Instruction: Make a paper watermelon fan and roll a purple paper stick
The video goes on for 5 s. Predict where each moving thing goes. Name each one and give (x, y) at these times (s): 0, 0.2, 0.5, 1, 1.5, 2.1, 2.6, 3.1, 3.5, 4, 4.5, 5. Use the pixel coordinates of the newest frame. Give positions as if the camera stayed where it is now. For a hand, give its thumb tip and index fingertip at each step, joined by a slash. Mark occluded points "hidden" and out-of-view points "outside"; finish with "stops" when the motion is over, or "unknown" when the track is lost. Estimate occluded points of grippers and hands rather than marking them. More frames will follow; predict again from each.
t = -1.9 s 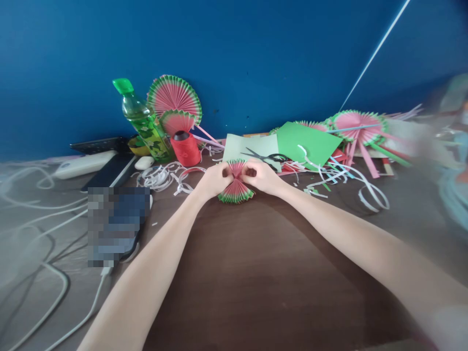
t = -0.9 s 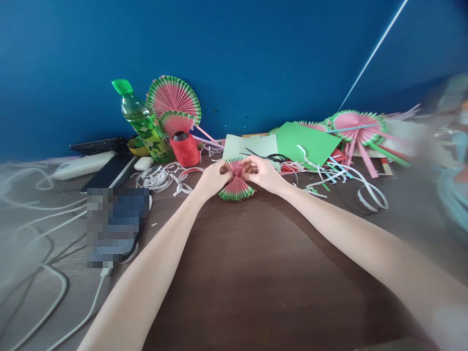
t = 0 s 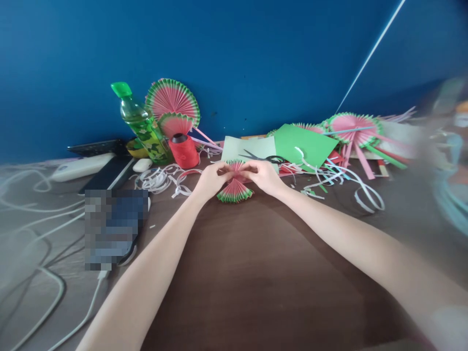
left hand: (234, 174)/(233, 176) (234, 174)/(234, 177) (235, 175)/(236, 178) (236, 177)/(234, 180) (238, 181)/(238, 179) (240, 181)/(238, 183) (236, 177)/(236, 178) (237, 176)/(236, 181) (236, 177)/(236, 178) stops
right hand: (239, 173)/(238, 174) (238, 172)/(239, 176) (238, 172)/(234, 176) (231, 176)/(229, 176) (230, 175)/(239, 171) (233, 182)/(241, 176) (242, 168)/(241, 174) (239, 173)/(242, 177) (239, 172)/(241, 176) (238, 172)/(240, 176) (239, 170)/(241, 175) (233, 172)/(239, 173)

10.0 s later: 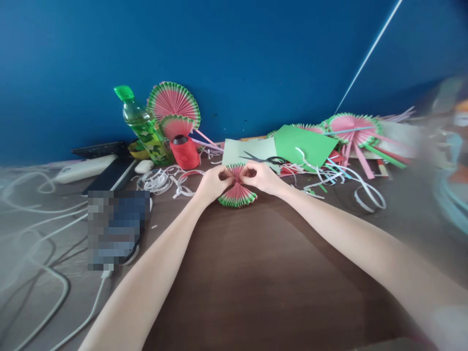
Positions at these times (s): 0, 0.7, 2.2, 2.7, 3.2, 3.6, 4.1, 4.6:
black scissors: (263, 161) (263, 161) (263, 161) (261, 162) (262, 162) (267, 145) (267, 172) (267, 172)
right hand: (241, 180)/(243, 180) (245, 183)/(247, 184) (236, 172)/(237, 174) (268, 167)/(264, 158) (273, 171)/(265, 166) (275, 152)/(265, 143) (272, 179)/(266, 174) (271, 178)/(263, 173)

